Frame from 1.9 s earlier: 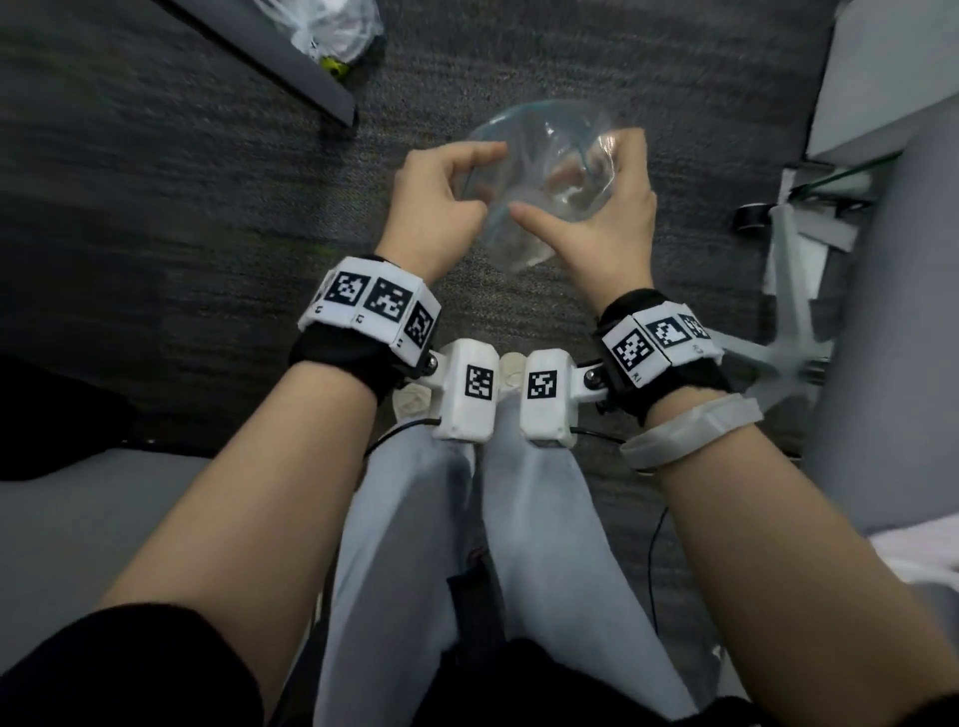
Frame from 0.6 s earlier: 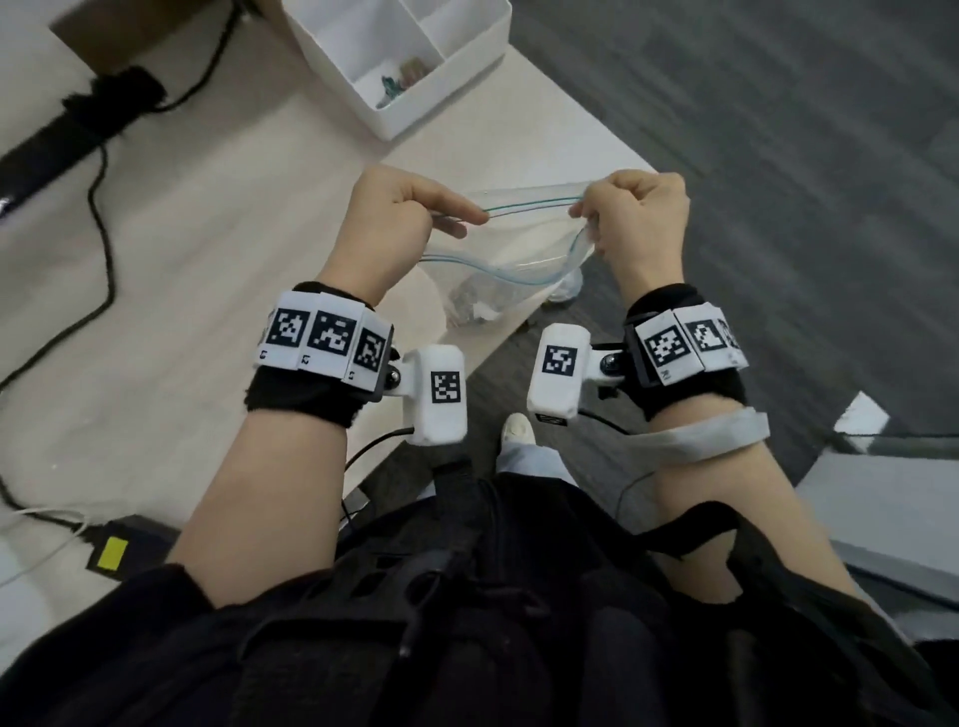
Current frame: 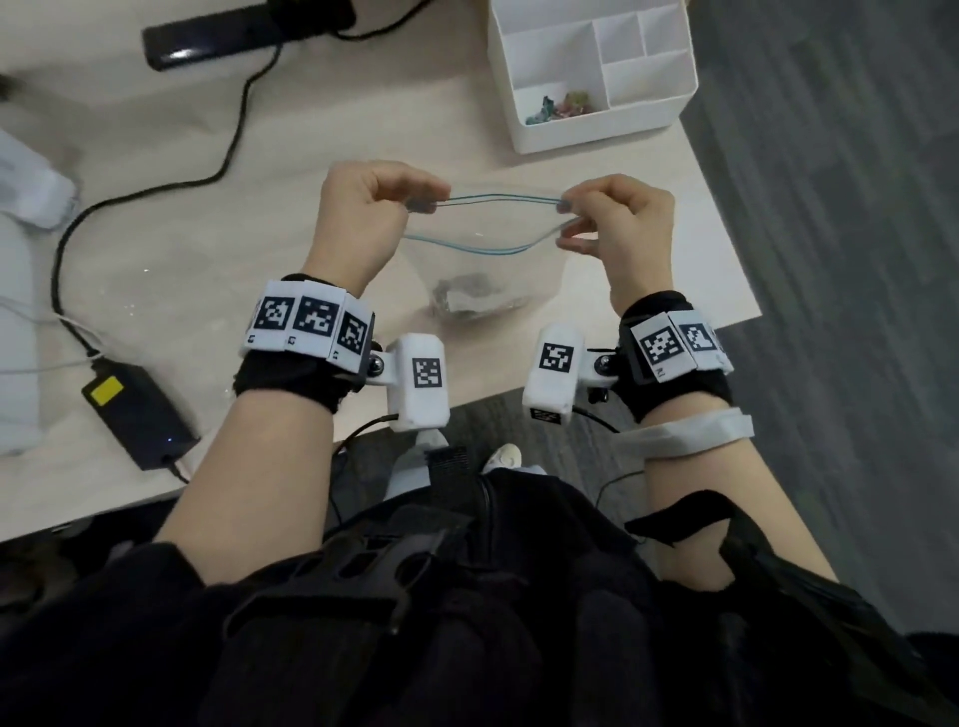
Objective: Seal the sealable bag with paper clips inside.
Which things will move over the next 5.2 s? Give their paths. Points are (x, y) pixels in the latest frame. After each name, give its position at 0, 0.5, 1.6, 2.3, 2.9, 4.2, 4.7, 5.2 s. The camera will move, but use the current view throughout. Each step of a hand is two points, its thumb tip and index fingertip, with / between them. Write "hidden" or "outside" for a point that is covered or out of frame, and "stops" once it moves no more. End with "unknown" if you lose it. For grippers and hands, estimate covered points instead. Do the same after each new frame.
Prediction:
clear blue-zip bag with paper clips: (487, 258) (466, 253) (461, 232) (456, 233) (462, 238) (477, 249) stops
left hand: (394, 229)/(446, 189) (390, 216)/(384, 213) (375, 184)/(367, 185) (382, 185)/(377, 187) (398, 201)/(385, 195) (523, 181)/(514, 177) (509, 177)/(497, 174) (515, 183)/(505, 181)
right hand: (576, 206)/(563, 205) (539, 208)/(542, 190) (525, 171)/(537, 163) (514, 173)/(522, 164) (530, 187)/(531, 166) (535, 189)/(539, 182) (532, 180)/(537, 178) (525, 185)/(526, 182)

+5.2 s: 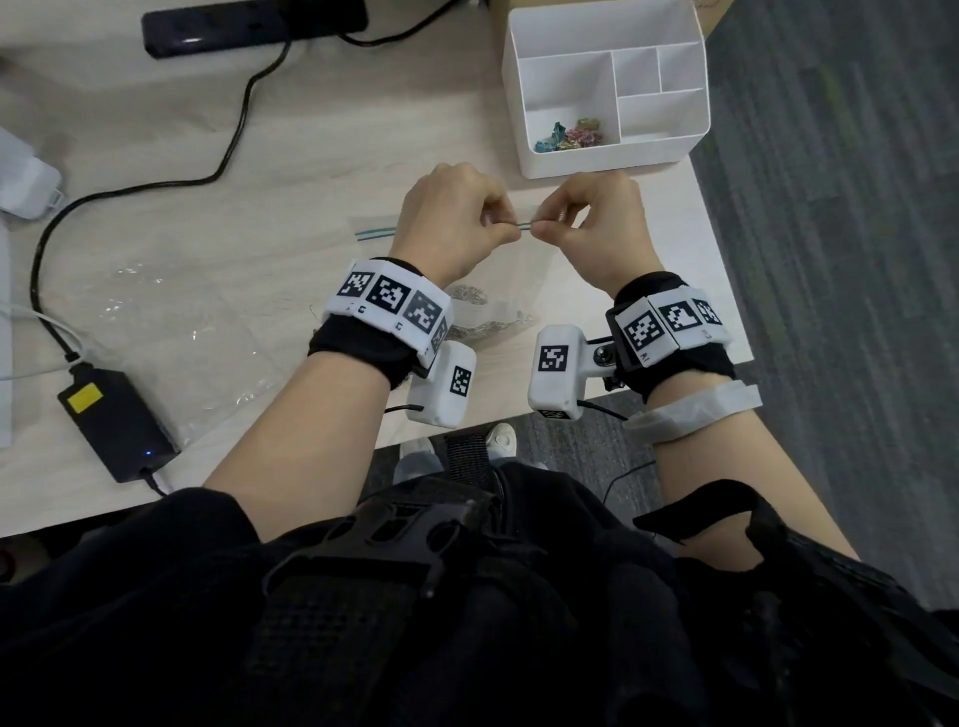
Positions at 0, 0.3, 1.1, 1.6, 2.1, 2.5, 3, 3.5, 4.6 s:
clear blue-zip bag with paper clips: (479, 282) (476, 277) (480, 284) (477, 286) (476, 289) (470, 284) (470, 284) (468, 288) (482, 243)
left hand: (522, 227)/(512, 223) (496, 224)/(488, 222) (496, 236)/(484, 228) (484, 242)/(471, 235) (471, 241)/(461, 236) (452, 232)/(431, 231) (422, 231)/(406, 226) (414, 236)/(409, 238) (473, 173)/(472, 177)
right hand: (532, 227)/(533, 225) (527, 225)/(529, 221) (510, 225)/(510, 225) (501, 227)/(499, 228) (482, 237)/(485, 232) (489, 229)/(491, 223) (502, 230)/(508, 223) (478, 232)/(478, 231) (528, 187)/(534, 176)

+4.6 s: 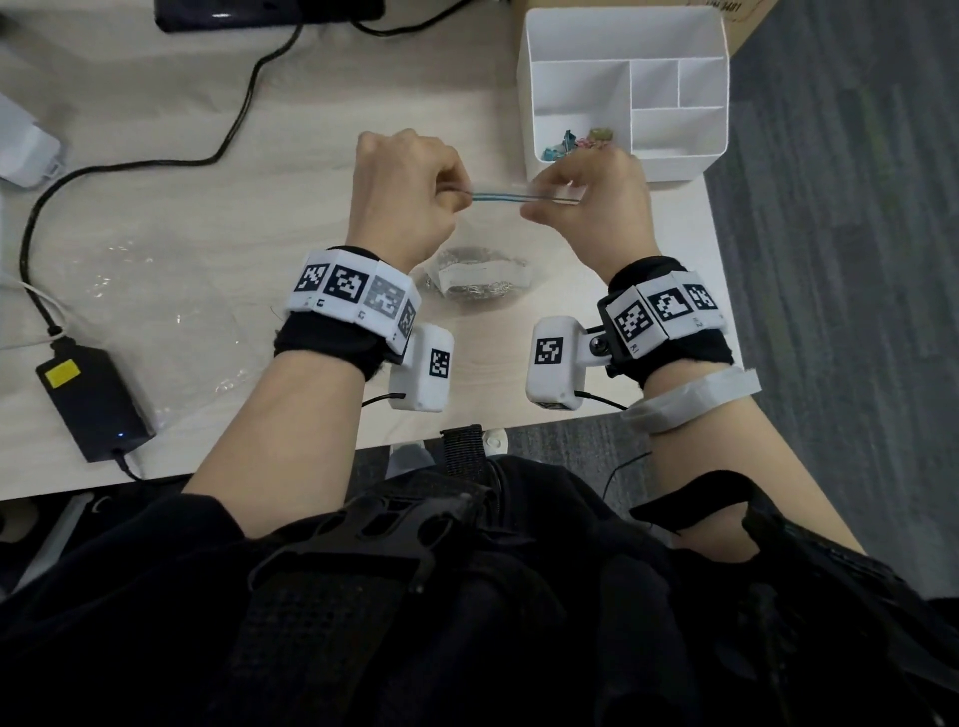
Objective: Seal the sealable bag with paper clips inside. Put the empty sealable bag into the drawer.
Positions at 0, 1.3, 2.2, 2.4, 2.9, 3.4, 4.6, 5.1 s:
clear blue-zip bag with paper clips: (485, 246) (575, 226) (533, 234) (533, 234) (533, 234) hidden hidden hidden
empty clear sealable bag: (162, 322) (162, 322) (180, 304) (105, 333) outside outside outside outside
white drawer: hidden hidden hidden hidden (50, 502) (37, 504) (28, 571) (28, 571)
left hand: (465, 180)/(465, 185) (233, 270)/(231, 241) (133, 396)/(151, 365) (34, 438)/(41, 406) (14, 515)/(1, 505) (10, 495)/(12, 502) outside outside
right hand: (522, 199)/(530, 188) (298, 233)/(290, 221) (234, 349)/(210, 339) (165, 363)/(151, 353) (12, 456)/outside (23, 470)/outside (16, 597)/outside (95, 599)/(91, 608)

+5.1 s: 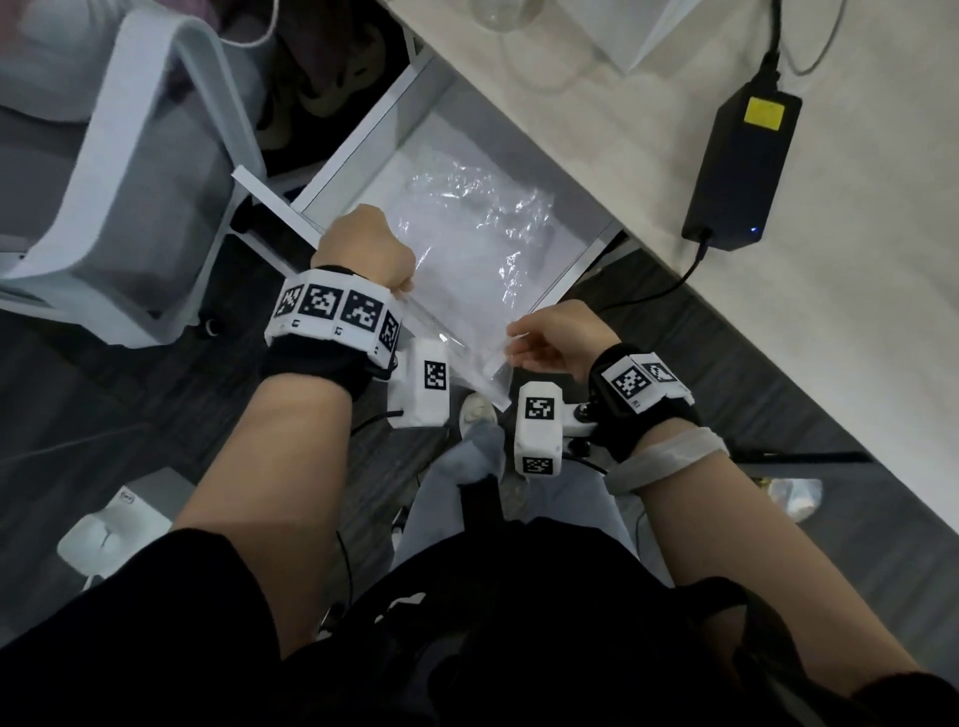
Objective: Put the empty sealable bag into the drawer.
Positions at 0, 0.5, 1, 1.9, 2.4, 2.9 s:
empty clear sealable bag: (472, 255) (475, 259) (497, 262) (496, 265) (496, 265) hidden
white drawer: (435, 240) (435, 240) (435, 240) (435, 240) (449, 220) (488, 175)
left hand: (397, 277)/(396, 279) (429, 242)/(418, 219) (447, 267)/(446, 266) (405, 258)/(332, 200) (406, 241)/(377, 246) (497, 194)/(489, 145)
right hand: (509, 326)/(512, 333) (538, 283)/(540, 288) (558, 295)/(570, 302) (588, 273)/(588, 271) (704, 242)/(726, 207) (705, 236)/(721, 212)

